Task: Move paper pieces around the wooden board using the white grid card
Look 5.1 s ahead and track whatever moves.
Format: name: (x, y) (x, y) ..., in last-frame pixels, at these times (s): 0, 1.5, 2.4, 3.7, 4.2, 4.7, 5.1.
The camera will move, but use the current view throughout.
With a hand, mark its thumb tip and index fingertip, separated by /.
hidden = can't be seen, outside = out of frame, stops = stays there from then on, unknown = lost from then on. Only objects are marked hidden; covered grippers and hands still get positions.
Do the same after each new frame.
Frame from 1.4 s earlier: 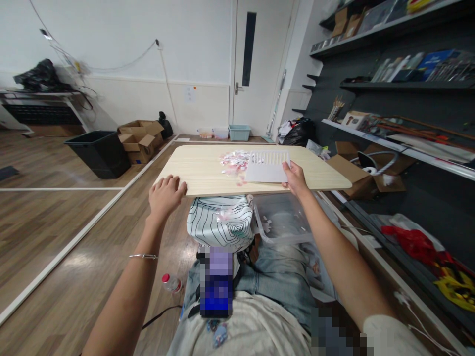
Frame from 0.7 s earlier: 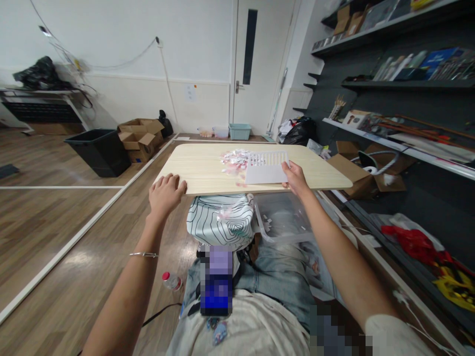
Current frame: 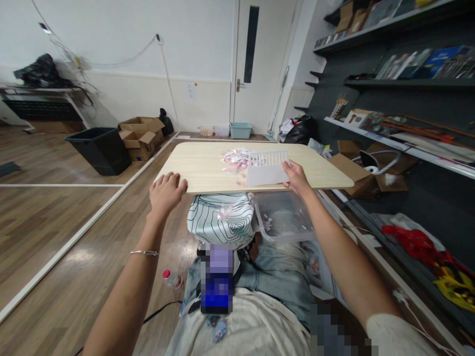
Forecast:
left hand: (183, 179)/(182, 176) (183, 179)/(183, 177) (213, 285)/(206, 273) unknown

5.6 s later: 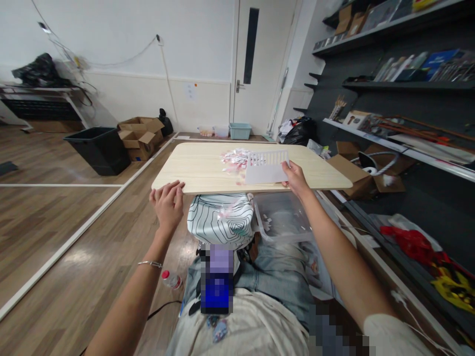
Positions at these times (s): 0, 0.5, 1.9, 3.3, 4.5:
left hand: (179, 188)/(185, 184) (179, 188)/(185, 184) (179, 189)/(184, 185) (166, 206)/(164, 202) (215, 284)/(205, 270)

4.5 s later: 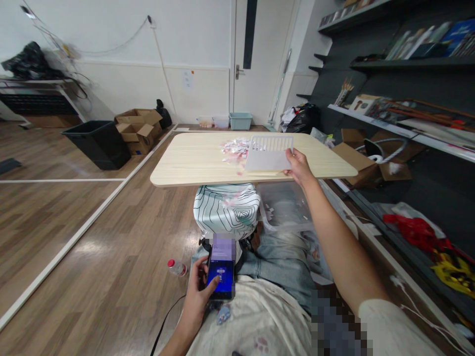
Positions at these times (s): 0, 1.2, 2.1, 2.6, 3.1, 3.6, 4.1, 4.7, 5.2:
left hand: (219, 271)/(208, 258) (216, 271)/(209, 259) (178, 207)/(178, 204) (180, 181)/(185, 177) stops

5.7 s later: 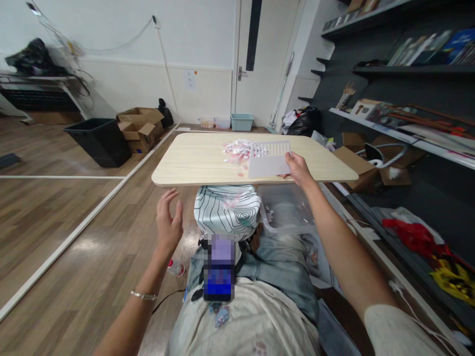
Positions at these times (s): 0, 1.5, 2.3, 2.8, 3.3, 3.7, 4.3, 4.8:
left hand: (181, 202)/(180, 194) (218, 272)/(210, 265) (199, 262)/(202, 259) (167, 194)/(181, 201) (175, 173)/(174, 192) (176, 169)/(180, 184) stops

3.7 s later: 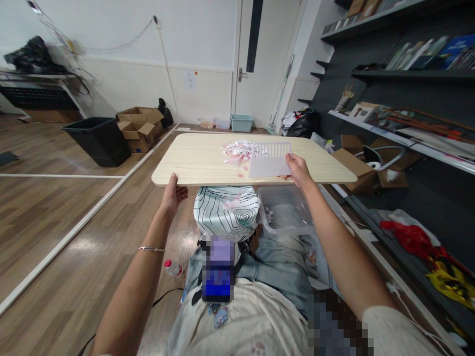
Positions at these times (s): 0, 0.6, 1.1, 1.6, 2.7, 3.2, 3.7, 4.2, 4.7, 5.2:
left hand: (176, 169)/(180, 183) (177, 169)/(176, 185) (174, 169)/(179, 183) (174, 170)/(180, 183) (218, 273)/(207, 265) (216, 272)/(208, 266) (216, 270)/(209, 265) (183, 231)/(182, 235) (166, 174)/(161, 170) (168, 172)/(172, 166)

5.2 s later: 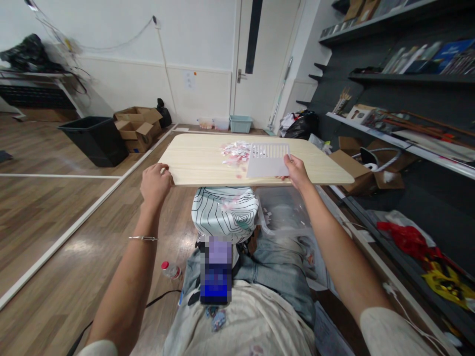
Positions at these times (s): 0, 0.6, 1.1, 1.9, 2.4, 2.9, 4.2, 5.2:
left hand: (166, 173)/(170, 167) (174, 163)/(162, 164) (173, 163)/(161, 168) (173, 163)/(160, 169) (162, 210)/(165, 214) (214, 272)/(204, 263) (190, 250)/(194, 252) (169, 171)/(170, 183)

